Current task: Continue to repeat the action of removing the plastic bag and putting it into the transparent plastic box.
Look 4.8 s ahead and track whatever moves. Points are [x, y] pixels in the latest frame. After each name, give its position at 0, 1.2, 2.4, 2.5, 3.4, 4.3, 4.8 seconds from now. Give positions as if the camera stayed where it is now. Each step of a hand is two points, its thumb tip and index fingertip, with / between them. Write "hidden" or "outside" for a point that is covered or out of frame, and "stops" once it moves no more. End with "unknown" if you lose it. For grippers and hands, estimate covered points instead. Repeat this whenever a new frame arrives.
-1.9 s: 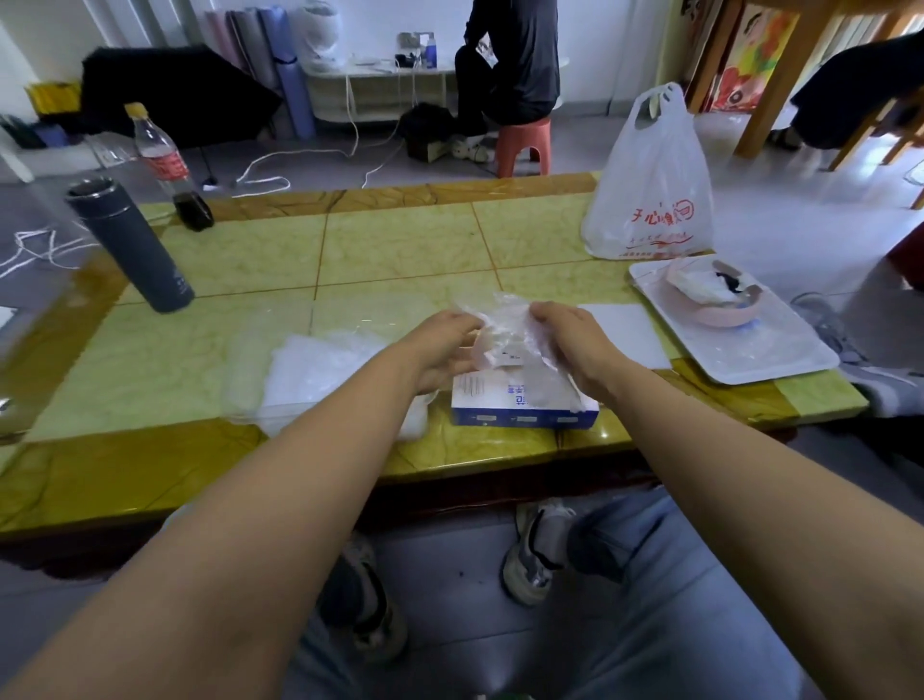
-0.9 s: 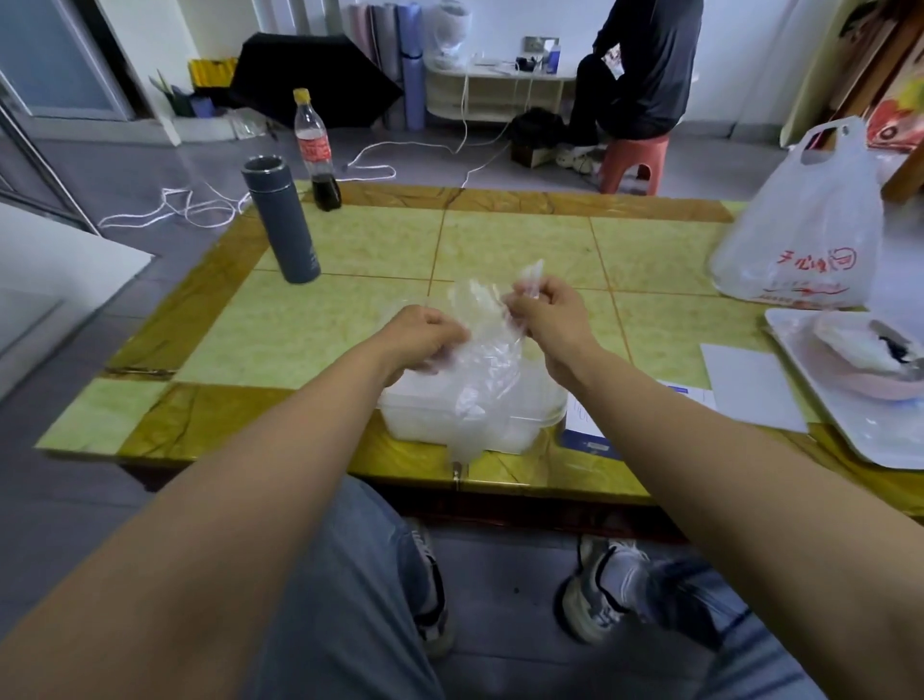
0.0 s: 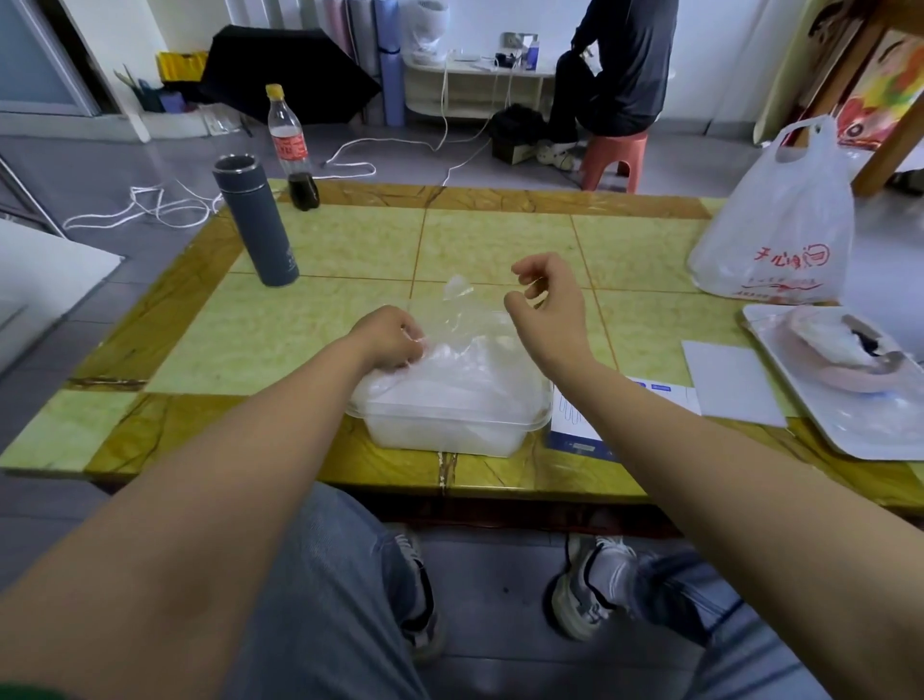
thin clear plastic glove: [459, 351] [452, 376] hidden hidden hidden hidden hidden
thin clear plastic glove: hidden hidden hidden hidden [628, 396] [620, 340] [467, 310]
left hand: [417, 353]/[421, 347] [434, 378]/[428, 380] [617, 351]/[597, 359] [645, 381]/[627, 383] [614, 437]/[577, 400] [600, 316]/[627, 337] [433, 265]/[468, 307]
right hand: [515, 298]/[514, 273] [467, 374]/[468, 382] [619, 358]/[607, 367] [651, 386]/[644, 397] [631, 384]/[659, 395] [643, 314]/[610, 316] [499, 292]/[472, 290]

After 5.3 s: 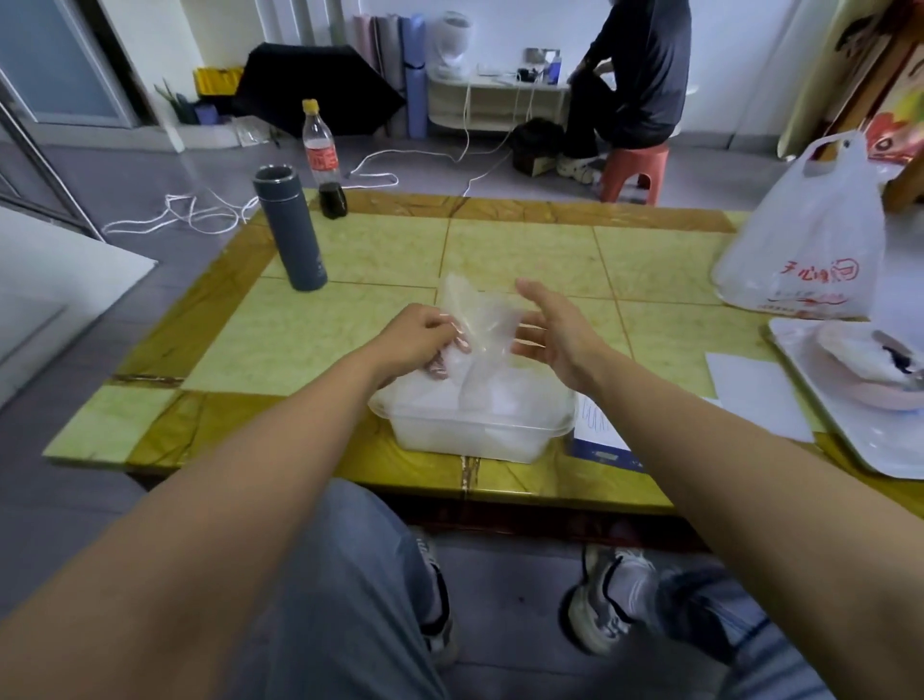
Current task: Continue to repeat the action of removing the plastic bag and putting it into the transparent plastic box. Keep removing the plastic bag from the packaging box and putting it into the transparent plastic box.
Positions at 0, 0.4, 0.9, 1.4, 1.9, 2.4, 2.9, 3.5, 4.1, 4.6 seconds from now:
thin clear plastic glove: [479, 339] [483, 352] [479, 365] [477, 379] [480, 390] [480, 390] hidden hidden hidden hidden
thin clear plastic glove: hidden hidden hidden hidden hidden hidden hidden hidden [650, 404] [679, 355]
left hand: [452, 335]/[464, 348] [447, 337]/[440, 346] [460, 368]/[466, 334] [459, 408]/[459, 382] [479, 409]/[466, 397] [448, 430]/[429, 373] [481, 355]/[478, 352] [626, 434]/[586, 375] [624, 440]/[579, 378] [644, 420]/[629, 418]
right hand: [509, 287]/[514, 297] [530, 325]/[532, 297] [512, 358]/[501, 349] [491, 338]/[479, 323] [504, 400]/[504, 401] [510, 426]/[499, 381] [529, 344]/[515, 344] [673, 419]/[687, 426] [656, 384]/[669, 395] [703, 356]/[710, 352]

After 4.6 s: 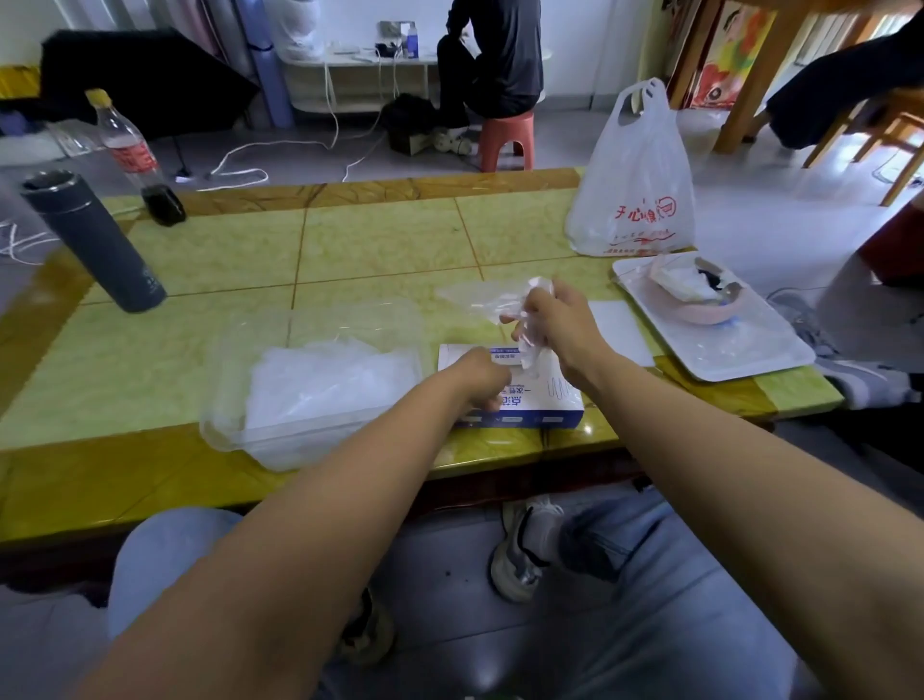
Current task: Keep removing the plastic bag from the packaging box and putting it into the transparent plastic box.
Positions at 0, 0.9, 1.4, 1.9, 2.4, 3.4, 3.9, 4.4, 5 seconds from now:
thin clear plastic glove: [508, 310] [359, 373] [358, 371] [338, 378] [327, 364] [353, 383] hidden hidden hidden
left hand: [497, 378]/[489, 379] [345, 354]/[347, 356] [315, 355]/[322, 355] [301, 343]/[314, 341] [337, 387]/[335, 361] [340, 404]/[330, 380] [342, 397]/[319, 396] [493, 348]/[494, 339] [490, 407]/[453, 364]
right hand: [528, 307]/[532, 303] [357, 344]/[367, 348] [370, 324]/[382, 312] [358, 347]/[370, 322] [392, 349]/[383, 323] [384, 395]/[384, 388] [369, 363]/[370, 351] [517, 358]/[515, 372] [505, 391]/[516, 387]

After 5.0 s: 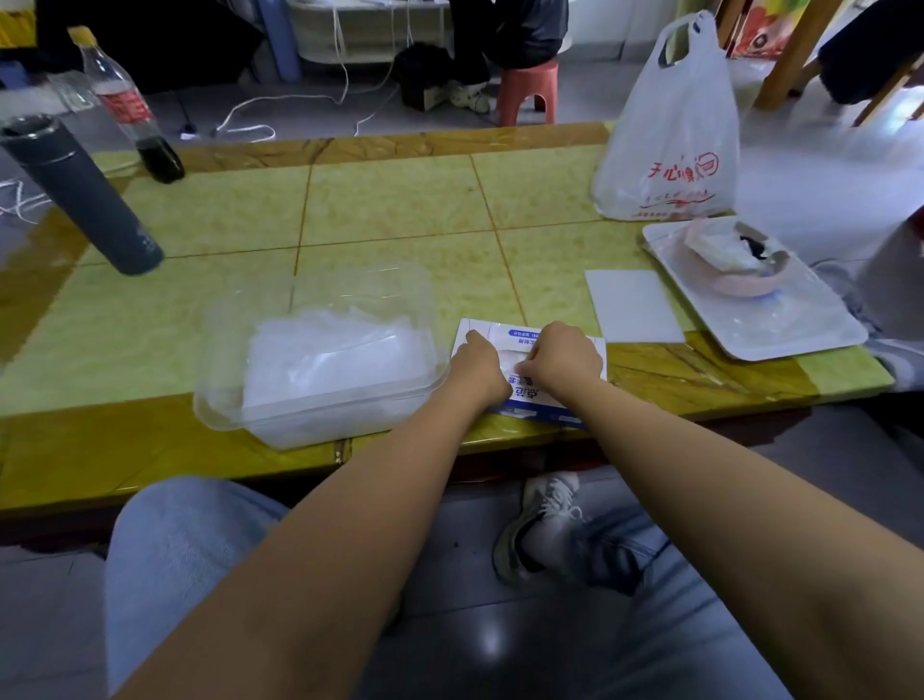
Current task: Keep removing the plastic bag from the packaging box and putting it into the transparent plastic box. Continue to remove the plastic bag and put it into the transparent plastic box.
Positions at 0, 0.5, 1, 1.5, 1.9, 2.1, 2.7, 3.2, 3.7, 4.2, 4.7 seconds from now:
thin clear plastic glove: hidden [519, 349] [524, 321] [462, 353] [404, 354] [369, 377] [308, 338] [345, 349] [346, 352] [346, 352] hidden
left hand: [504, 382]/[464, 335] [503, 383]/[479, 347] [495, 330]/[514, 345] [424, 327]/[422, 331] [390, 312]/[372, 327] [348, 308]/[347, 323] [266, 309]/[250, 265] [329, 380]/[324, 362] [340, 370]/[339, 361] [329, 385]/[315, 374] [483, 300]/[485, 307]
right hand: [520, 365]/[532, 362] [521, 342]/[529, 351] [546, 314]/[557, 284] [477, 334]/[476, 348] [405, 330]/[426, 359] [439, 275]/[415, 294] [373, 293]/[375, 300] [366, 321]/[386, 308] [365, 374]/[366, 373] [377, 358]/[380, 359] [512, 295]/[498, 307]

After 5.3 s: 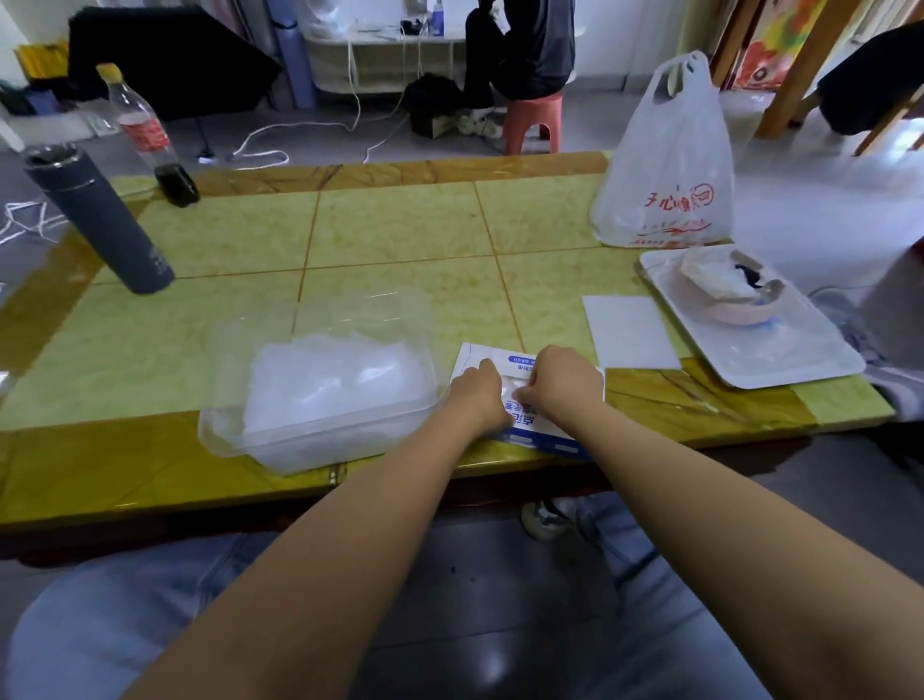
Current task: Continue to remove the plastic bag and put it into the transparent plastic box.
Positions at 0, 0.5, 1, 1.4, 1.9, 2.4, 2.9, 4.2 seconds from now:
thin clear plastic glove: hidden hidden [507, 374] [518, 344] [485, 325] [354, 384] [314, 373] [342, 377]
left hand: [509, 416]/[486, 374] [509, 418]/[490, 375] [511, 416]/[487, 375] [509, 411]/[484, 378] [468, 320]/[472, 335] [333, 372]/[340, 380] [295, 372]/[318, 378] [337, 413]/[333, 384]
right hand: [520, 392]/[538, 378] [504, 380]/[535, 380] [510, 365]/[523, 375] [532, 333]/[545, 348] [488, 289]/[496, 293] [361, 337]/[394, 338] [337, 335]/[347, 312] [368, 356]/[378, 316]

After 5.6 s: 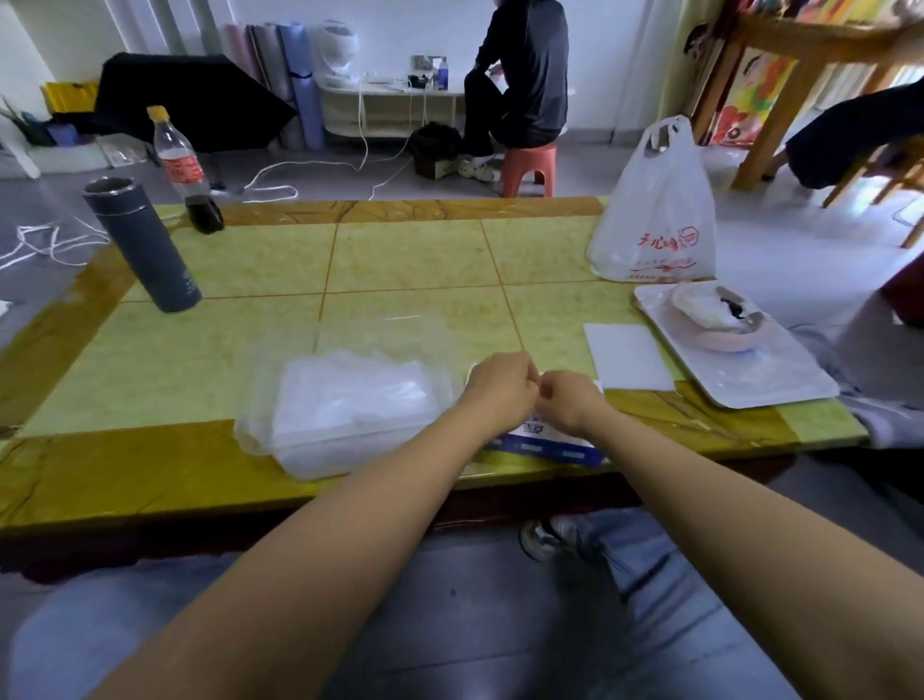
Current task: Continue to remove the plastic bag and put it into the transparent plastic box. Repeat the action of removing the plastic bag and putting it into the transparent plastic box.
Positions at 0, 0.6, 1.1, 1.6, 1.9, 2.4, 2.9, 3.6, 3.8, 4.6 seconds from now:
thin clear plastic glove: hidden hidden [530, 400] [543, 384] [565, 384] [478, 348] [383, 370] [376, 331] [374, 356] [353, 365]
left hand: [526, 376]/[533, 371] [520, 435]/[495, 401] [521, 437]/[496, 395] [517, 424]/[491, 400] [541, 339]/[548, 369] [464, 316]/[471, 345] [348, 352]/[351, 353] [280, 312]/[292, 318] [297, 315]/[311, 321] [303, 325]/[304, 327]
right hand: [537, 399]/[538, 410] [533, 417]/[545, 415] [538, 385]/[544, 395] [557, 348]/[570, 360] [557, 334]/[581, 342] [457, 321]/[471, 319] [415, 334]/[415, 337] [441, 290]/[419, 283] [430, 282]/[400, 299] [383, 364]/[390, 369]

